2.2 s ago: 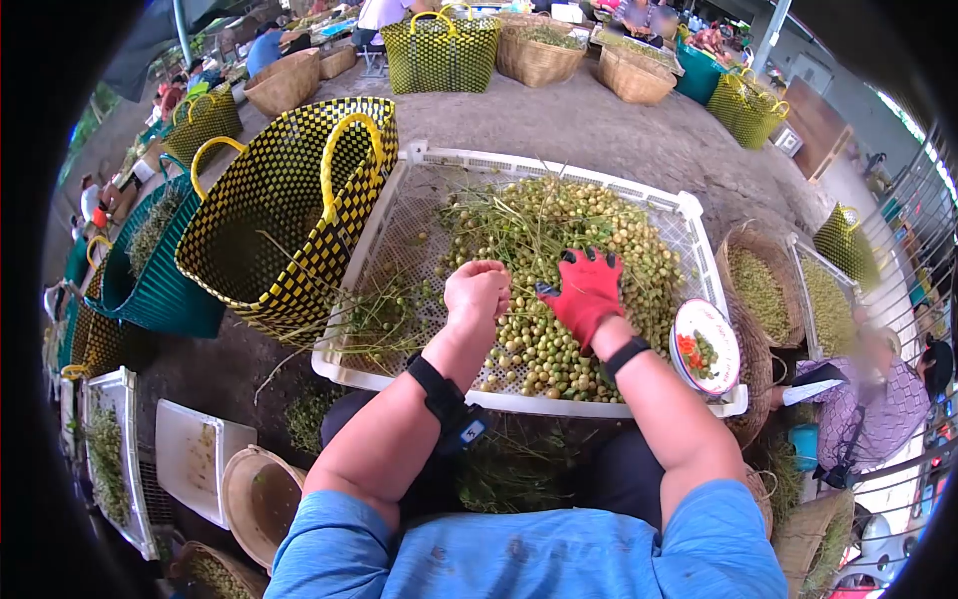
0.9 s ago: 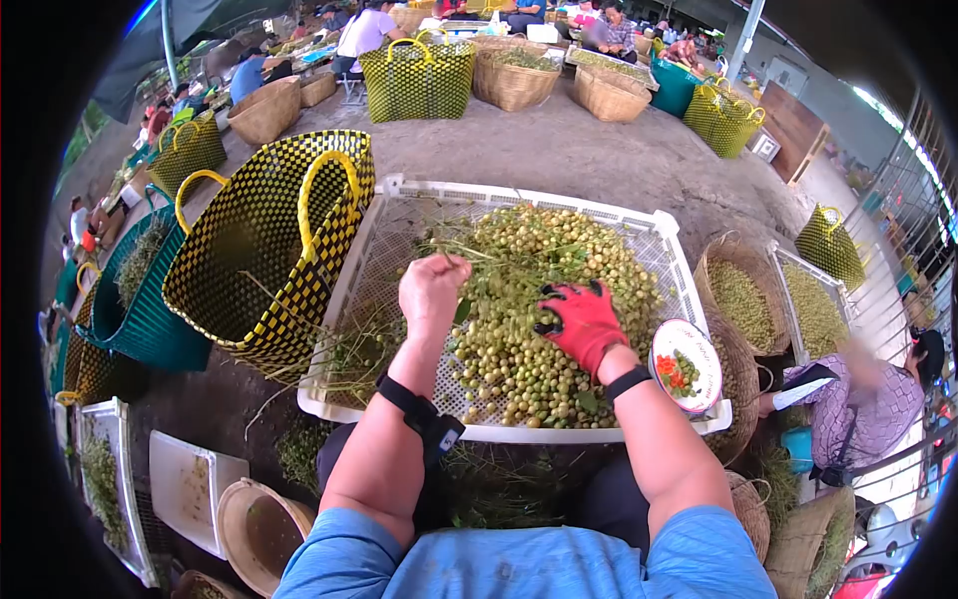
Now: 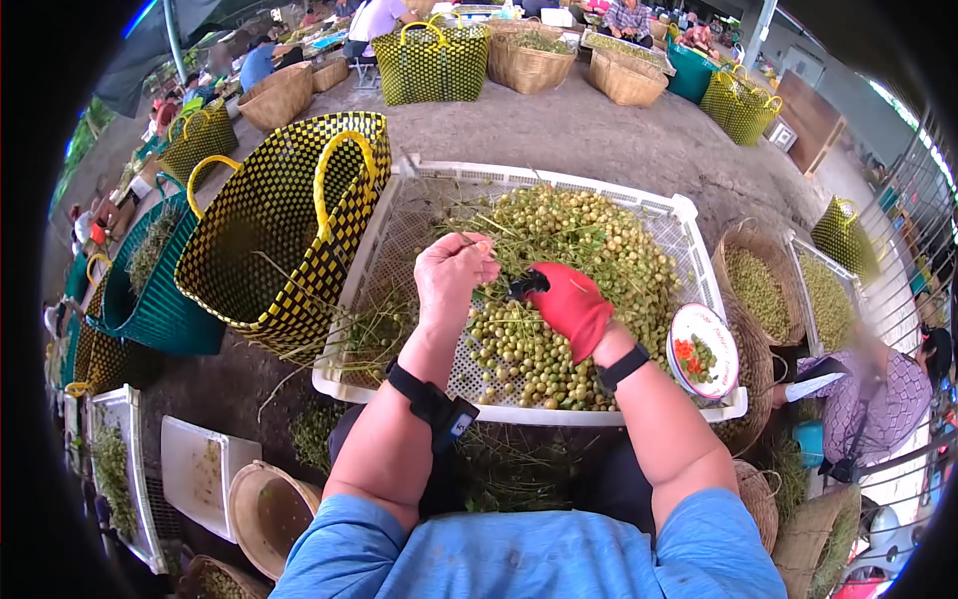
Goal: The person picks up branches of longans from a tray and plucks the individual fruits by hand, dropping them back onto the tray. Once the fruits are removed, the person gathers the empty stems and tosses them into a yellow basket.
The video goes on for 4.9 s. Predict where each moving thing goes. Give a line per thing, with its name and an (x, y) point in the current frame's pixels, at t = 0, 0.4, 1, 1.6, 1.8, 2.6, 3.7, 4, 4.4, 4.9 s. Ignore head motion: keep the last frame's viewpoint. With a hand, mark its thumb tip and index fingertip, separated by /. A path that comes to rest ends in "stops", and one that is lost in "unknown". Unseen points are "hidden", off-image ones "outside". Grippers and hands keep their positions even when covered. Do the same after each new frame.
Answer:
bunch of leafy longan branches: (494, 262) (464, 257) (490, 249) (518, 262) (523, 261) (503, 260) (488, 246) (492, 245) stops
left hand: (484, 246)/(488, 242) (440, 231)/(442, 236) (472, 249)/(470, 250) (507, 251)/(505, 254) (504, 244)/(502, 247) (491, 243)/(493, 249) (461, 227)/(470, 236) (464, 227)/(471, 236) (464, 228)/(471, 236) (471, 235)/(479, 246)
right hand: (524, 289)/(521, 280) (571, 290)/(587, 292) (555, 263)/(552, 255) (549, 290)/(555, 276) (578, 293)/(579, 274) (538, 296)/(540, 285) (583, 244)/(522, 254) (567, 256)/(531, 261) (531, 293)/(525, 276) (554, 303)/(553, 303)

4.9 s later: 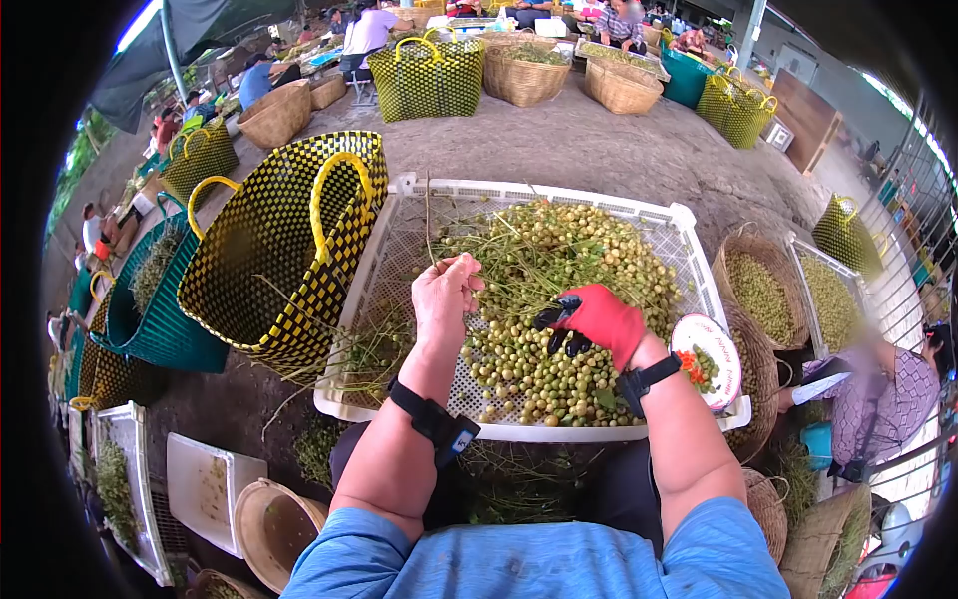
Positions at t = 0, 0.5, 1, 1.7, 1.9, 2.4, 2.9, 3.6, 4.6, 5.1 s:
bunch of leafy longan branches: (491, 270) (494, 270) (489, 268) (511, 281) (509, 281) (505, 282) (485, 287) (478, 267) (372, 306) (481, 332)
left hand: (465, 256)/(473, 267) (458, 245)/(471, 266) (462, 251)/(470, 272) (507, 268)/(486, 258) (501, 275)/(485, 272) (512, 263)/(495, 250) (474, 263)/(471, 272) (475, 262)/(477, 240) (357, 267)/(362, 238) (482, 300)/(499, 282)
right hand: (550, 321)/(549, 320) (570, 293)/(563, 261) (550, 296)/(558, 278) (567, 268)/(564, 249) (568, 268)/(572, 245) (539, 294)/(538, 279) (525, 310)/(528, 293) (568, 269)/(558, 220) (534, 290)/(531, 241) (484, 343)/(471, 315)

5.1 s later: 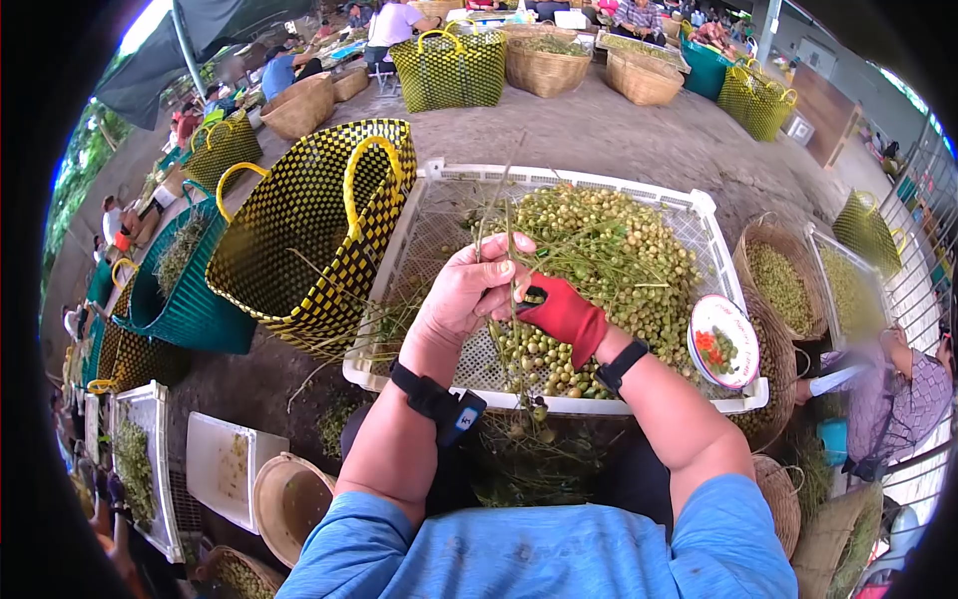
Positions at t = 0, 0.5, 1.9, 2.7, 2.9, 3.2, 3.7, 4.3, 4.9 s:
bunch of leafy longan branches: (510, 292) (494, 285) (468, 275) (516, 269) (496, 268) (459, 252) (473, 247) (500, 253) (509, 259)
left hand: (512, 262)/(528, 247) (477, 235)/(486, 224) (475, 249)/(478, 236) (525, 265)/(518, 267) (501, 246)/(496, 251) (451, 221)/(456, 224) (446, 219)/(453, 218) (463, 218)/(467, 221) (477, 223)/(482, 227)
right hand: (511, 312)/(499, 285) (561, 304)/(573, 290) (555, 279)/(540, 282) (543, 278)/(540, 258) (548, 297)/(536, 255) (602, 263)/(602, 246) (581, 316)/(579, 310) (601, 270)/(594, 281) (610, 280)/(594, 276)

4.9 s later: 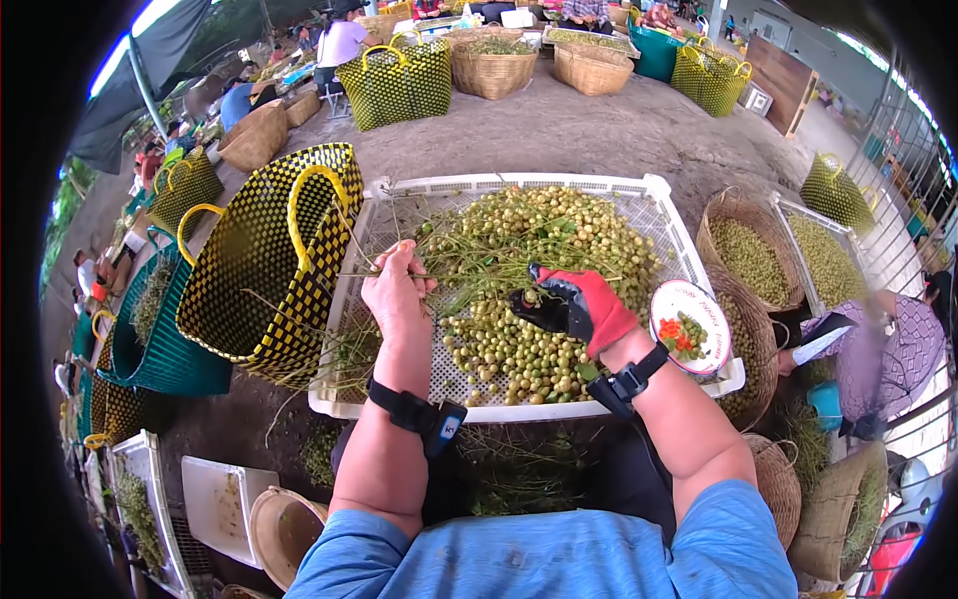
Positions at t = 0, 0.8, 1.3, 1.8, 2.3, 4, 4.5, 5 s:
bunch of leafy longan branches: (442, 276) (435, 274) (437, 282) (401, 294) (386, 303) (428, 469) hidden hidden
left hand: (406, 244)/(411, 247) (393, 250)/(395, 253) (397, 255)/(399, 257) (364, 274)/(367, 276) (350, 283)/(353, 288) (439, 391)/(458, 385) (534, 366)/(531, 342) (450, 290)/(457, 240)
right hand: (550, 283)/(534, 280) (572, 265)/(574, 254) (521, 295)/(518, 286) (489, 322)/(483, 302) (481, 305)/(465, 301) (573, 271)/(579, 263) (570, 280)/(583, 256) (548, 299)/(543, 287)

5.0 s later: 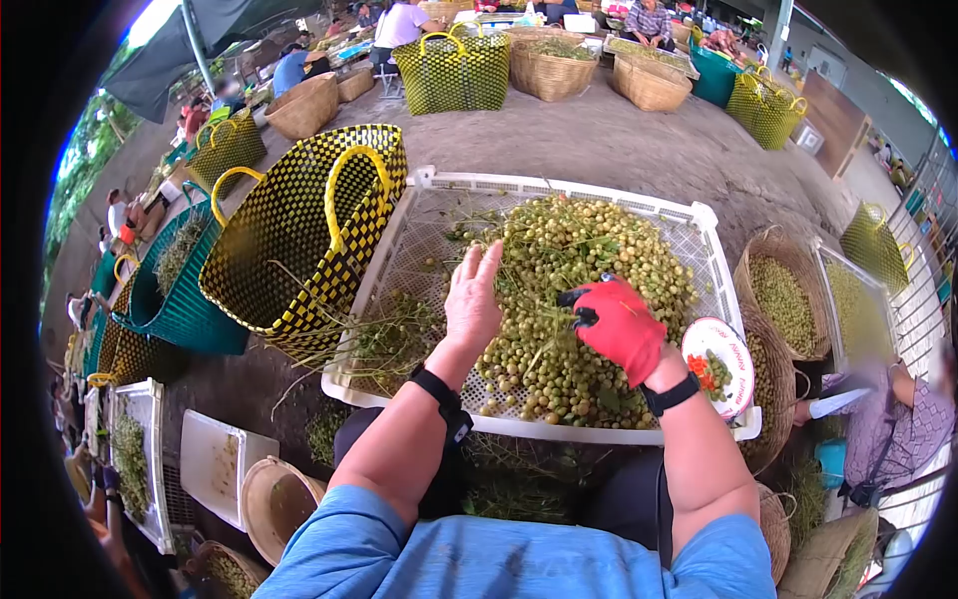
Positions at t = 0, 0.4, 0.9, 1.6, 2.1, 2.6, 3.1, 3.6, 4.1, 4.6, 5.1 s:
brown longan twig: (516, 273) (502, 263) (418, 233) (456, 257) (364, 262) (279, 303) hidden hidden hidden hidden hidden
small longan sprig: hidden hidden hidden hidden hidden hidden (503, 262) (505, 301) (479, 275) (407, 282) (330, 318)
left hand: (483, 296)/(497, 246) (473, 265)/(482, 262) (387, 228)/(395, 224) (432, 246)/(433, 243) (343, 252)/(349, 249) (290, 288)/(280, 291) (242, 287)/(224, 301) (496, 301)/(505, 262) (474, 264)/(476, 258) (385, 257)/(381, 251) (315, 291)/(309, 294)
right hand: (582, 323)/(579, 310) (630, 265)/(635, 265) (663, 234)/(677, 211) (523, 308)/(531, 297) (573, 311)/(579, 287) (488, 273)/(511, 270) (517, 258)/(521, 256) (524, 299)/(526, 304) (564, 294)/(576, 253) (522, 312)/(532, 283) (495, 342)/(498, 319)

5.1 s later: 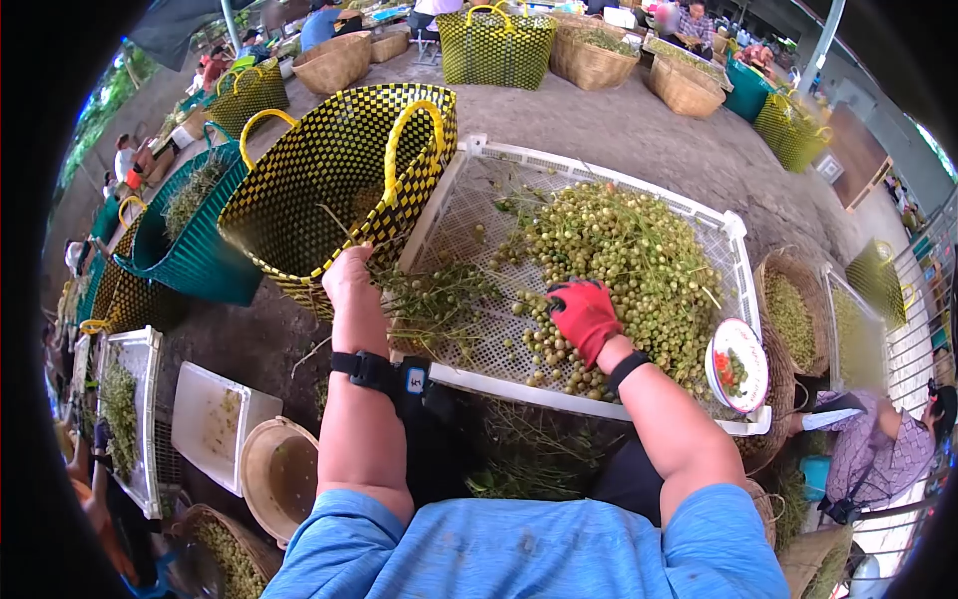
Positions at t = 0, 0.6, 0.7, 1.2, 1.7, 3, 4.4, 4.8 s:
thin green longan stems: hidden (571, 287) (579, 277) (582, 266) (527, 219) (564, 237) (609, 271) (630, 269)
left hand: (366, 242)/(355, 245) (558, 254)/(554, 243) (576, 261)/(578, 259) (585, 265)/(587, 260) (524, 213)/(529, 214) (570, 243)/(573, 240) (598, 283)/(599, 279) (624, 275)/(626, 267)
right hand: (547, 316)/(551, 294) (600, 286)/(589, 287) (594, 289)/(586, 287) (583, 301)/(584, 291) (622, 293)/(634, 262) (660, 255)/(692, 228) (672, 297)/(674, 281) (672, 270)/(684, 219)

